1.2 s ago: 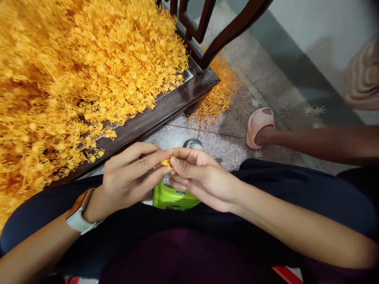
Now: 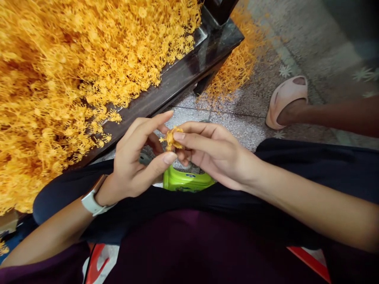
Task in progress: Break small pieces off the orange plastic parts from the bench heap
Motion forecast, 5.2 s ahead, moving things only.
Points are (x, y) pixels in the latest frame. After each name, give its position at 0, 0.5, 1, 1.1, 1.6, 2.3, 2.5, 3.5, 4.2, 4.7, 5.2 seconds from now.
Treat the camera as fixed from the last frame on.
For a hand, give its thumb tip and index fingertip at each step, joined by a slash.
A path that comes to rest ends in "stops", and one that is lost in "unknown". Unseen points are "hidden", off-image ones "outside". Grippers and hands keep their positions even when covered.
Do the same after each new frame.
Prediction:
small orange plastic flower part: (174, 139) (174, 142) (192, 139) (188, 139) (177, 137) (179, 135) (178, 136) (167, 143) (106, 99) (88, 96) (88, 68)
left hand: (176, 157)/(176, 111) (181, 155)/(180, 120) (183, 159)/(184, 133) (182, 157)/(184, 133) (178, 151)/(184, 128) (175, 147)/(183, 130) (176, 147)/(182, 133) (171, 147)/(166, 142) (142, 128)/(106, 74) (111, 116)/(87, 81) (124, 123)/(86, 60)
right hand: (171, 136)/(175, 141) (172, 132)/(174, 136) (176, 135)/(188, 137) (175, 137)/(185, 137) (175, 138)/(178, 134) (178, 136)/(174, 132) (178, 137)/(174, 134) (167, 142)/(163, 138) unknown

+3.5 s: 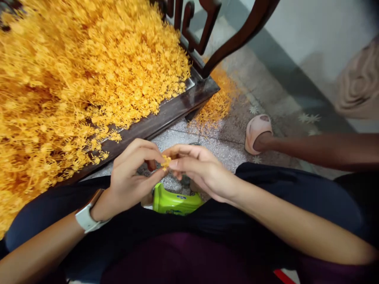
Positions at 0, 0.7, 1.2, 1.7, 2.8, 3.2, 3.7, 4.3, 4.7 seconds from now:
small orange plastic flower part: (166, 163) (135, 134) (121, 130) (126, 115) (117, 40) (113, 79) (128, 55) (117, 48) (119, 66)
left hand: (169, 166)/(165, 162) (152, 152)/(139, 121) (133, 142)/(124, 122) (141, 147)/(124, 110) (84, 26)/(135, 78) (102, 32)/(115, 67) (115, 43)/(133, 63) (101, 27)/(121, 67) (104, 21)/(132, 73)
right hand: (167, 162)/(163, 158) (120, 152)/(126, 152) (109, 136)/(127, 135) (115, 114)/(135, 106) (130, 45)/(131, 49) (106, 68)/(109, 61) (119, 37)/(135, 39) (115, 68)/(115, 33) (102, 75)/(117, 56)

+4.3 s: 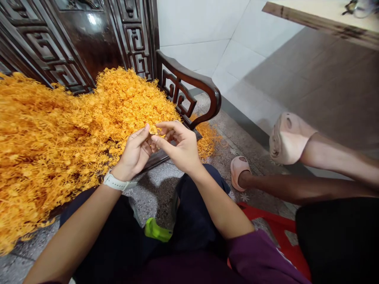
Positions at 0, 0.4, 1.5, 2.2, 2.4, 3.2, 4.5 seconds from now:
small orange plastic flower part: (154, 130) (154, 137) (155, 142) stops
left hand: (151, 124)/(152, 133) (153, 125)/(156, 136) (153, 131)/(158, 142) (150, 137)/(152, 147) (152, 137)/(152, 145) (149, 134)/(154, 139) (153, 136)/(151, 140)
right hand: (154, 138)/(155, 127) (151, 142)/(154, 134) (148, 151)/(152, 138) (150, 151)/(152, 139) (151, 151)/(152, 140) (155, 152)/(148, 139) (154, 150)/(151, 137)

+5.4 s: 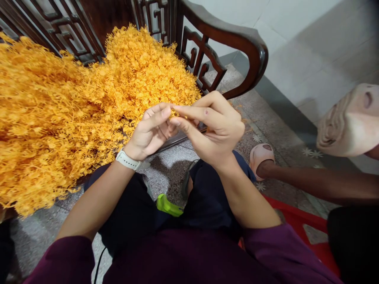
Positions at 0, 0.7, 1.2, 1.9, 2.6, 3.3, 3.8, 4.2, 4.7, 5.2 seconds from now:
small orange plastic flower part: (174, 114) (175, 108) (175, 106) (176, 109) (173, 110) (176, 112) (173, 112) (173, 114) (176, 110) (173, 113)
left hand: (170, 100)/(169, 110) (174, 107)/(169, 101) (172, 106)/(165, 103) (176, 110)/(169, 106) (173, 107)/(170, 107) (176, 109)/(172, 108) (180, 107)/(169, 109) (179, 109)/(169, 111) (178, 108)/(171, 109) (171, 108)/(171, 109)
right hand: (177, 122)/(172, 110) (178, 114)/(176, 104) (178, 115)/(178, 105) (181, 115)/(180, 109) (176, 117)/(178, 103) (179, 117)/(178, 110) (178, 117)/(177, 112) (179, 116)/(177, 113) (179, 116)/(179, 110) (179, 118)/(177, 107)

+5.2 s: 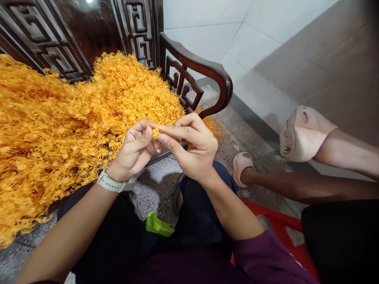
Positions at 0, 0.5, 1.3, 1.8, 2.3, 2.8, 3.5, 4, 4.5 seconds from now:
left hand: (153, 130)/(154, 129) (157, 131)/(154, 128) (156, 123)/(154, 128) (156, 130)/(152, 129) (161, 127)/(153, 135) (161, 128)/(150, 136) (163, 134)/(153, 137) (160, 133)/(152, 137) (160, 127)/(150, 134)
right hand: (161, 138)/(159, 128) (160, 140)/(159, 132) (157, 145)/(158, 128) (156, 144)/(154, 128) (159, 143)/(156, 129) (160, 144)/(156, 133) (162, 142)/(157, 132) (160, 144)/(157, 132) (162, 140)/(159, 132)

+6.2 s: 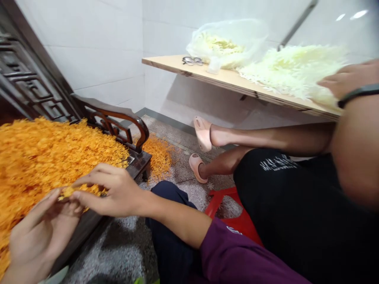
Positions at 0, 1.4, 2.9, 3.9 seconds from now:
small orange plastic flower part: (67, 192) (79, 191) (78, 197) (77, 195)
left hand: (63, 188)/(65, 186) (75, 193)/(75, 189) (79, 195)/(79, 194) (76, 193)/(78, 192)
right hand: (75, 194)/(76, 187) (75, 189)/(85, 192) (73, 190)/(86, 194) (70, 192)/(85, 190)

